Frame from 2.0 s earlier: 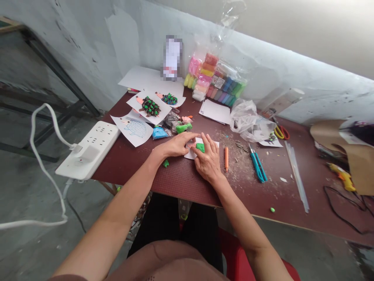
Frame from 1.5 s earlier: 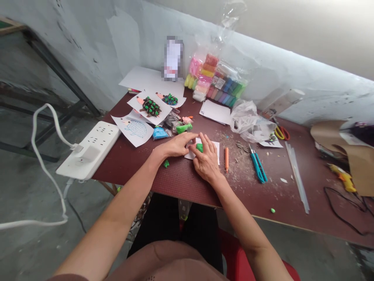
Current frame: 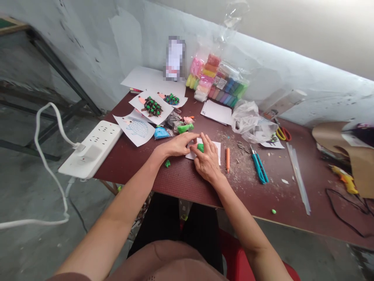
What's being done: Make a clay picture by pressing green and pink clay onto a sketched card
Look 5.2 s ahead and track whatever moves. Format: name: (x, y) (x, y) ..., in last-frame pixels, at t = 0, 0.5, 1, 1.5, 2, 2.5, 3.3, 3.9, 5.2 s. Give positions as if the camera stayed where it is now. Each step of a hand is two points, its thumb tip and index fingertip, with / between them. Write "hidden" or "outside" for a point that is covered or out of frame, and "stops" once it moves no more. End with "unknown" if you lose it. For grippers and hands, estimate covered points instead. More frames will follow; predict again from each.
right hand: (197, 156)/(189, 146) (199, 158)/(193, 153) (197, 159)/(189, 150) (198, 159)/(191, 149) (203, 156)/(195, 152) (200, 156)/(193, 151) (200, 160)/(194, 151) (202, 158)/(197, 153) (195, 155)/(192, 148)

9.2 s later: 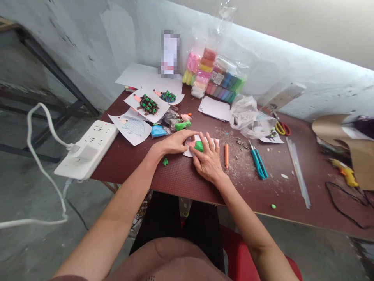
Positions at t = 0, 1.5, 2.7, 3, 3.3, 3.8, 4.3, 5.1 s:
right hand: (194, 156)/(188, 147) (201, 156)/(195, 149) (205, 157)/(200, 149) (203, 157)/(199, 149) (205, 156)/(201, 147) (206, 157)/(202, 148) (208, 158)/(204, 149) (203, 157)/(202, 150)

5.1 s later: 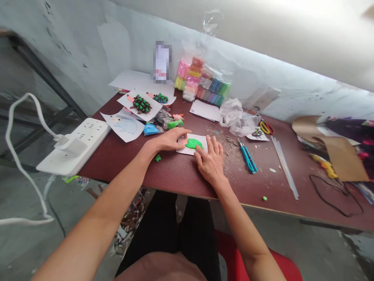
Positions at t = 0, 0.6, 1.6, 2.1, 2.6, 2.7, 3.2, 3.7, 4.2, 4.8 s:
left hand: (181, 146)/(192, 133) (181, 145)/(193, 133) (182, 144)/(193, 133) (182, 145)/(193, 133) (182, 145)/(193, 133) (182, 145)/(192, 133) (181, 145)/(192, 133) (181, 145)/(193, 133) (183, 143)/(194, 132) (165, 116)/(172, 110)
right hand: (196, 153)/(195, 147) (192, 152)/(191, 142) (186, 152)/(185, 144) (191, 150)/(193, 141) (198, 152)/(198, 143) (196, 154)/(195, 144) (191, 156)/(190, 147) (200, 155)/(199, 148) (198, 151)/(197, 143) (203, 129)/(199, 131)

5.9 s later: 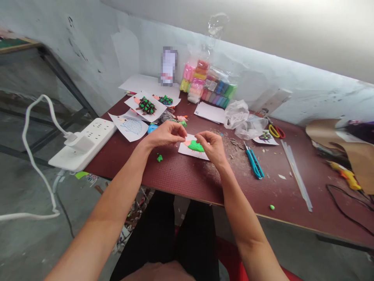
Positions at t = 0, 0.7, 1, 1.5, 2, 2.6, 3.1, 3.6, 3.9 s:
green clay in plastic wrapper: (183, 124) (183, 124) (183, 124) (179, 126) (175, 129) (168, 132) (178, 127) (176, 130) (184, 125)
left hand: (187, 140)/(185, 139) (166, 111)/(167, 113) (158, 105)/(159, 108) (172, 125)/(177, 122) (166, 124)/(174, 122) (145, 108)/(145, 104) (168, 128)/(174, 123) (163, 121)/(171, 119) (158, 120)/(165, 116)
right hand: (195, 135)/(194, 140) (180, 142)/(181, 147) (172, 137)/(172, 141) (189, 128)/(183, 118) (179, 133)/(177, 127) (174, 134)/(172, 130) (186, 130)/(181, 126) (186, 132)/(179, 127) (193, 128)/(187, 123)

